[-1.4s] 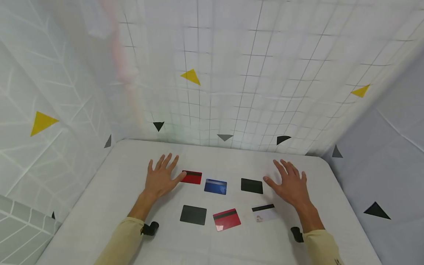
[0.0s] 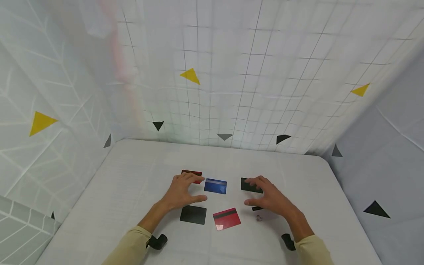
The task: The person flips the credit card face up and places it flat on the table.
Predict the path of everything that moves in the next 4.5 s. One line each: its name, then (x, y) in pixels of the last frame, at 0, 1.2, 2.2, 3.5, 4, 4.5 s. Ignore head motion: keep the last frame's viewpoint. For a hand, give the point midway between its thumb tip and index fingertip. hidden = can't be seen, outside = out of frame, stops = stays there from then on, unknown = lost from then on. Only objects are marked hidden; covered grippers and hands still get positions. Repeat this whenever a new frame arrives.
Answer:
red and white credit card: (227, 219) (227, 219) (227, 220) (227, 220) (227, 217) (227, 211)
left hand: (210, 189) (221, 215) (221, 219) (224, 222) (225, 218) (224, 210)
right hand: (249, 192) (241, 211) (240, 218) (240, 219) (240, 218) (240, 213)

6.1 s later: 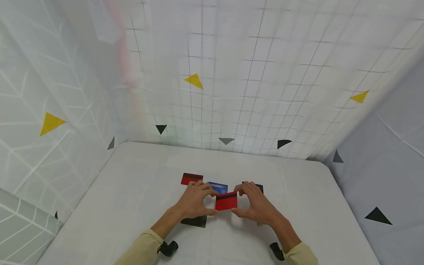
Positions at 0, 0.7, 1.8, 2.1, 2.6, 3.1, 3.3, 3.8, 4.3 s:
left hand: (223, 204) (225, 201) (227, 200) (227, 199) (227, 199) (226, 199) (225, 198) (222, 197) (221, 196)
right hand: (236, 202) (238, 197) (229, 193) (227, 193) (227, 193) (227, 193) (227, 194) (227, 196) (224, 199)

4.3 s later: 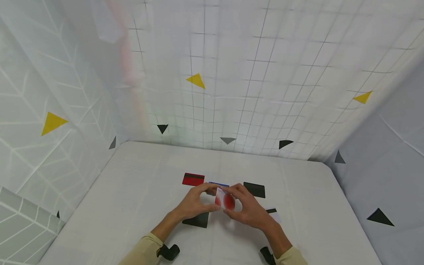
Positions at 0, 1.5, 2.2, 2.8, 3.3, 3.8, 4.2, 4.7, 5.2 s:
red and white credit card: (225, 199) (227, 201) (227, 199) (226, 199) (227, 200) (228, 204) (229, 206) (229, 208) (229, 210)
left hand: (224, 198) (223, 199) (222, 199) (221, 199) (222, 200) (223, 204) (223, 208) stops
right hand: (226, 201) (230, 202) (235, 201) (237, 202) (238, 203) (239, 207) (240, 208) (242, 210) (242, 213)

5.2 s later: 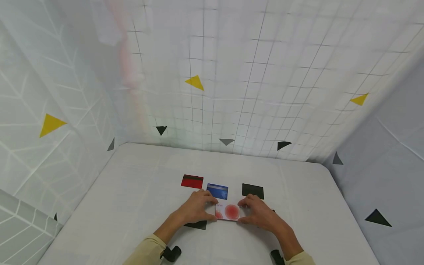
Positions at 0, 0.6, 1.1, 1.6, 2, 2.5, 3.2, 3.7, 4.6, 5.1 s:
left hand: (222, 212) (222, 213) (222, 213) (221, 210) (214, 209) (207, 209) (201, 215) (194, 218) stops
right hand: (241, 215) (242, 216) (242, 216) (238, 215) (227, 211) (212, 217) (208, 220) stops

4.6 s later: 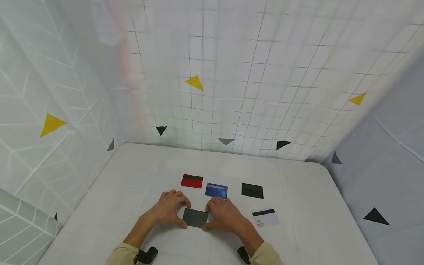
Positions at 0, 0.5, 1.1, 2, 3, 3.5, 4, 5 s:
dark gray credit card: (195, 218) (195, 219) (195, 218) (195, 220) (198, 216) (200, 214) (203, 211) (204, 206)
left hand: (193, 217) (192, 218) (193, 218) (193, 219) (196, 216) (196, 215) (199, 213) (203, 212)
right hand: (209, 221) (209, 221) (209, 221) (209, 222) (212, 219) (214, 216) (216, 212) (213, 205)

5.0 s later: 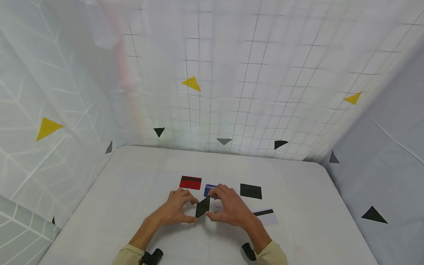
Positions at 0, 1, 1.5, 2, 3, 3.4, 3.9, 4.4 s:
dark gray credit card: (203, 207) (203, 206) (204, 204) stops
left hand: (202, 213) (204, 212) (208, 208) (208, 208) (208, 201) (207, 199) (207, 200) (205, 201)

